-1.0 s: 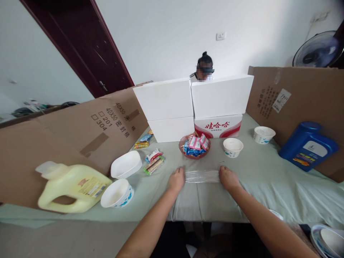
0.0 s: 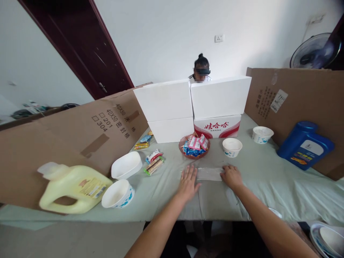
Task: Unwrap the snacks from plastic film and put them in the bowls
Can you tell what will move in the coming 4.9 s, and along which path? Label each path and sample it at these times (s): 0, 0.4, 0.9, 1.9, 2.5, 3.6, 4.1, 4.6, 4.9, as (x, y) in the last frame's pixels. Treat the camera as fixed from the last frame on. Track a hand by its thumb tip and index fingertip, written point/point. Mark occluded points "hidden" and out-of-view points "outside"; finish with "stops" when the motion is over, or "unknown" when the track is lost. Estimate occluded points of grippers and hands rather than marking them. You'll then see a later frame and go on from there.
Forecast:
clear plastic film: (204, 173) (198, 182) (204, 184) (195, 179) (197, 179) (199, 181) (199, 181) (200, 183) (224, 146)
left hand: (199, 184)/(196, 170) (222, 205)/(214, 180) (203, 182)/(202, 180) (191, 174)/(187, 167) (197, 195)/(198, 195) (195, 182)/(196, 178) (196, 181)/(194, 178) (198, 180)/(192, 175) (195, 177)/(192, 175)
right hand: (223, 174)/(223, 169) (217, 181)/(218, 181) (210, 193)/(207, 181) (197, 191)/(194, 180) (202, 203)/(198, 185) (204, 185)/(201, 177) (204, 186)/(204, 176) unknown

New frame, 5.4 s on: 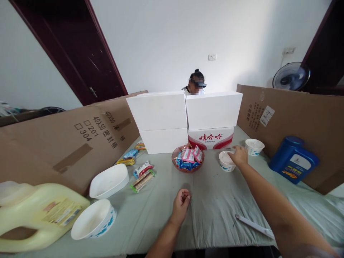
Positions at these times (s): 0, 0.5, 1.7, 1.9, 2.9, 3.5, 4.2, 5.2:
green-edged cracker packet: (143, 181) (143, 181) (196, 212) (198, 206) (195, 206) (196, 206) (197, 208) (194, 216)
clear plastic film: hidden hidden (197, 210) (200, 205) (197, 205) (197, 205) (212, 206) (187, 223)
white utility knife: (256, 226) (256, 226) (256, 226) (248, 220) (214, 207) (254, 219) stops
left hand: (190, 195)/(189, 193) (192, 197)/(191, 196) (195, 210)/(195, 206) (195, 199)/(197, 192) (196, 224)/(199, 212) (186, 213)/(187, 200) (189, 216)/(193, 218) (196, 236)/(203, 237)
right hand: (230, 153)/(234, 148) (223, 158)/(224, 161) (244, 216)/(241, 209) (248, 218)/(244, 212) (219, 207)/(211, 208) (209, 211)/(203, 200) (237, 207)/(232, 208) (216, 227)/(215, 231)

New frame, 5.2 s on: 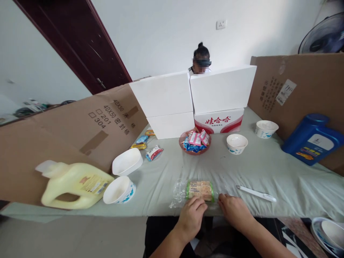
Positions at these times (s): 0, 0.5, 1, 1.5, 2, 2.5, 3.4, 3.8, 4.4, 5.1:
green-edged cracker packet: (200, 191) (200, 190) (201, 189) (182, 149) (185, 138) stops
clear plastic film: (195, 196) (197, 192) (200, 191) (192, 191) (192, 191) (197, 188) (200, 194) (200, 189) (200, 188) (196, 189)
left hand: (202, 206)/(208, 207) (199, 205)/(195, 177) (201, 200)/(202, 178) (186, 148)/(184, 144) (187, 131)/(182, 133) (193, 211)/(199, 194) (178, 186)/(181, 185) (178, 181)/(179, 184) (176, 187)/(175, 177) (202, 208)/(203, 188)
right hand: (221, 200)/(220, 203) (216, 192)/(209, 180) (214, 207)/(213, 178) (212, 205)/(211, 179) (212, 203)/(210, 179) (211, 205)/(210, 179) (224, 206)/(220, 201) (222, 183)/(221, 187) (221, 176)/(222, 178) (207, 204)/(203, 185)

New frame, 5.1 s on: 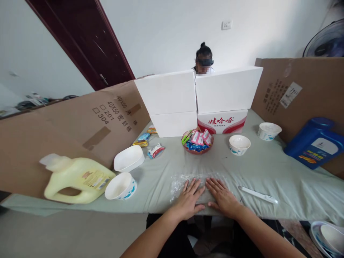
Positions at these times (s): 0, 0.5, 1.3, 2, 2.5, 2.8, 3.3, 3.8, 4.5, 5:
clear plastic film: (198, 188) (199, 192) (201, 180) (200, 180) (202, 180) (202, 181) (199, 176) (196, 175) (199, 177) (202, 182)
left hand: (203, 207)/(205, 187) (175, 198)/(179, 200) (181, 175)/(181, 176) (195, 186)/(192, 173) (206, 190)/(203, 178) (221, 195)/(220, 190) (196, 175)/(197, 179) (191, 172)/(189, 172) (200, 185)/(202, 175) (205, 198)/(205, 189)
right hand: (208, 203)/(205, 184) (226, 200)/(220, 199) (220, 177)/(221, 178) (208, 191)/(208, 176) (225, 180)/(225, 180) (219, 182)/(218, 182) (210, 184)/(207, 179) (203, 179)/(204, 175) (209, 193)/(205, 192) (206, 195)/(203, 196)

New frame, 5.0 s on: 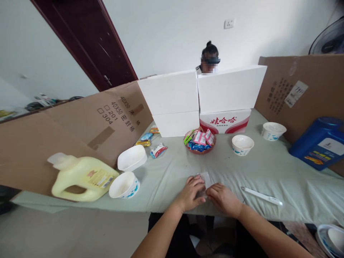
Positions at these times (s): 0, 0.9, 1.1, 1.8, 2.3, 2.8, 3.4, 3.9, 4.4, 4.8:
clear plastic film: (204, 182) (199, 180) (199, 183) (203, 188) (202, 185) (226, 157) (242, 142) hidden hidden hidden
left hand: (208, 198)/(208, 189) (199, 183)/(196, 173) (200, 180)/(195, 171) (198, 178)/(198, 182) (197, 178)/(196, 180) (196, 179)/(196, 181) (198, 180)/(197, 183) (199, 182)/(199, 184) (204, 186)/(204, 185) (176, 158)/(175, 153)
right hand: (209, 195)/(206, 197) (202, 175)/(201, 175) (202, 177)/(201, 178) (205, 181)/(206, 188) (203, 201)/(199, 193) (230, 153)/(229, 156) (246, 137)/(248, 136) (232, 148)/(237, 146) (226, 162)/(225, 163) (212, 185)/(211, 189)

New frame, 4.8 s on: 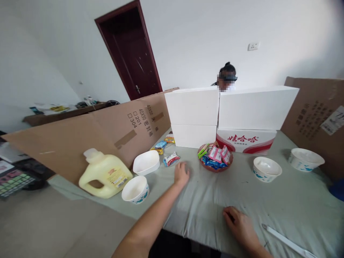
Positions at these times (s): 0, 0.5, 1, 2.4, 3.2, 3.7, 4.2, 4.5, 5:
white utility knife: (289, 242) (289, 242) (289, 242) (267, 230) (293, 249) stops
blue and red snack packet: (171, 159) (193, 166) (222, 215) (221, 211) (217, 211) (219, 213) (216, 214) (221, 214) (224, 214)
clear plastic film: (171, 159) (193, 166) (222, 217) (222, 212) (217, 211) (234, 221) (213, 219) (224, 215) (219, 201)
left hand: (188, 171)/(188, 165) (193, 172)/(191, 164) (214, 195)/(216, 210) (216, 222)/(217, 214) (206, 211)/(210, 206) (203, 233)/(210, 238) (202, 233)/(208, 228) (213, 224)/(218, 207) (222, 228)/(224, 204)
right hand: (225, 211)/(224, 215) (225, 211)/(223, 214) (229, 210)/(231, 200) (270, 232)/(261, 226) (222, 221)/(214, 209) (272, 232)/(264, 226) (236, 246)/(231, 246) (235, 237)/(234, 210) (224, 237)/(226, 200)

